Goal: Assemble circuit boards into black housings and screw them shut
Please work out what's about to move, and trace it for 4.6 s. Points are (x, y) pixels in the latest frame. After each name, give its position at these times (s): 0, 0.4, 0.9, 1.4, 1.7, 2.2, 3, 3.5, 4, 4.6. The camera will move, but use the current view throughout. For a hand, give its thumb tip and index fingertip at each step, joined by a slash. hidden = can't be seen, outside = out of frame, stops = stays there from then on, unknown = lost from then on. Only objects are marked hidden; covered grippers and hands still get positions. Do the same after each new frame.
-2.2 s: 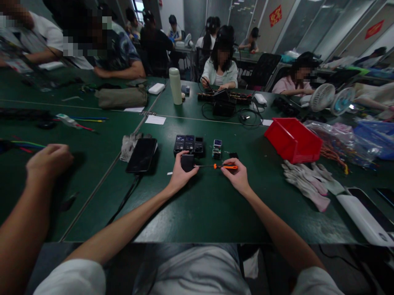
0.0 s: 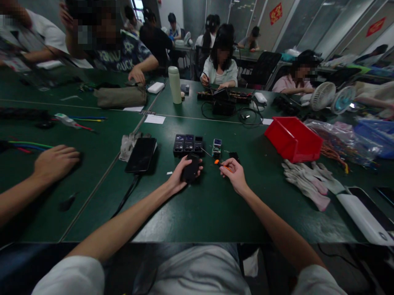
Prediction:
orange and black screwdriver: (220, 163) (218, 172) (218, 175) (216, 178) (217, 177) (217, 179) (217, 174) (216, 175) (214, 177) (216, 173)
black housing with cover: (191, 168) (190, 166) (187, 165) (188, 165) (187, 164) (187, 164) (185, 162) stops
left hand: (192, 160)/(194, 156) (191, 160)/(191, 155) (191, 160)/(187, 151) (198, 169)/(190, 153) (197, 169)/(190, 153) (197, 168)/(190, 153) (195, 167)/(187, 152) (196, 166)/(188, 151) (194, 163)/(190, 153) (194, 164)/(187, 152)
right hand: (221, 169)/(225, 166) (219, 172)/(217, 170) (217, 176)/(216, 175) (215, 179)/(213, 181) (213, 180)/(211, 179) (214, 182)/(213, 178) (222, 165)/(215, 172) (216, 177)/(212, 176) (217, 182)/(211, 175) (219, 170)/(218, 178)

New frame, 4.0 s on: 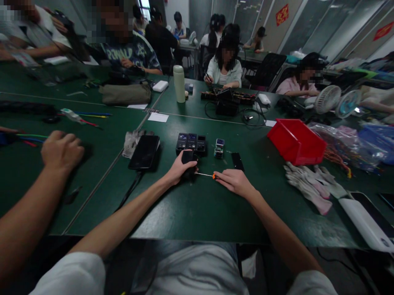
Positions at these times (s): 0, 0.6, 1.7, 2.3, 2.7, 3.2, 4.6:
orange and black screwdriver: (217, 176) (219, 173) (220, 172) (220, 171) stops
right hand: (219, 182)/(213, 174) (222, 169)/(220, 178) (223, 168)/(222, 176) (223, 170)/(220, 168) (223, 169)/(222, 172) (225, 168)/(221, 166) (223, 168)/(224, 165)

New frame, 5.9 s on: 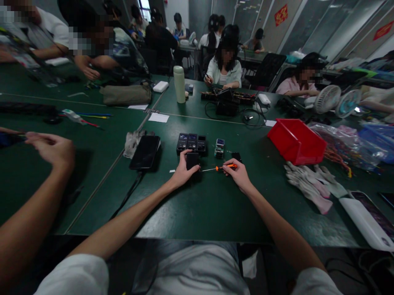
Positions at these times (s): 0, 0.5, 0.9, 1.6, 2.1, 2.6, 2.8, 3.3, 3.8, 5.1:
left hand: (199, 166)/(192, 151) (205, 177)/(195, 148) (205, 174)/(191, 145) stops
right hand: (224, 166)/(224, 166) (226, 165)/(227, 164) (229, 162)/(227, 163) (226, 168)/(226, 167) (228, 164)/(228, 165) (229, 164)/(231, 160) (229, 163)/(232, 160) (229, 162)/(231, 161) (230, 164)/(233, 161) (230, 162)/(230, 163)

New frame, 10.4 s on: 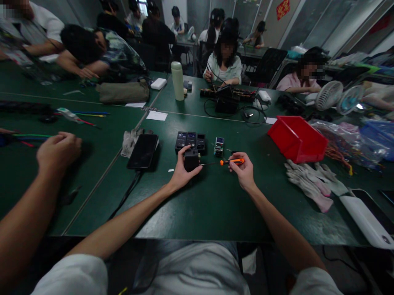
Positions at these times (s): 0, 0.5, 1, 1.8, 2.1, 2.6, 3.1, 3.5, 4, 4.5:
orange and black screwdriver: (225, 162) (226, 163) (228, 161) (220, 168) (220, 169) stops
black housing with cover: (191, 160) (192, 160) (191, 159) (190, 160) (190, 159) (180, 149) (168, 130) (173, 137) (172, 141) (174, 143)
left hand: (202, 168)/(190, 147) (202, 169)/(191, 147) (202, 167)/(190, 147) (200, 165)/(189, 146) (200, 164)/(188, 145) (181, 147)/(177, 134) (174, 131)/(165, 119) (178, 136)/(169, 128) (178, 135)/(171, 135) (184, 151)/(183, 131)
right hand: (231, 162)/(234, 155) (231, 160)/(233, 157) (235, 158)/(235, 157) (221, 170)/(224, 170) (221, 172)/(223, 171) stops

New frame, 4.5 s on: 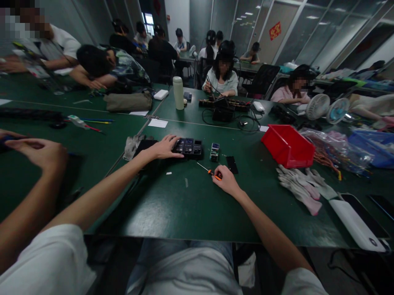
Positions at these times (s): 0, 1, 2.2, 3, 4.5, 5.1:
orange and black screwdriver: (212, 173) (211, 173) (209, 174) (209, 175) (210, 176) (221, 178)
empty black housing: (198, 147) (198, 147) (198, 147) (198, 147) (200, 156) hidden
circuit board module: (215, 152) (215, 152) (215, 152) (215, 152) (214, 152) (212, 166)
left hand: (181, 155)/(181, 137) (175, 158)/(181, 138) (185, 160)/(188, 137) (186, 162)/(189, 136) (214, 163)/(219, 142) (211, 178)/(217, 155)

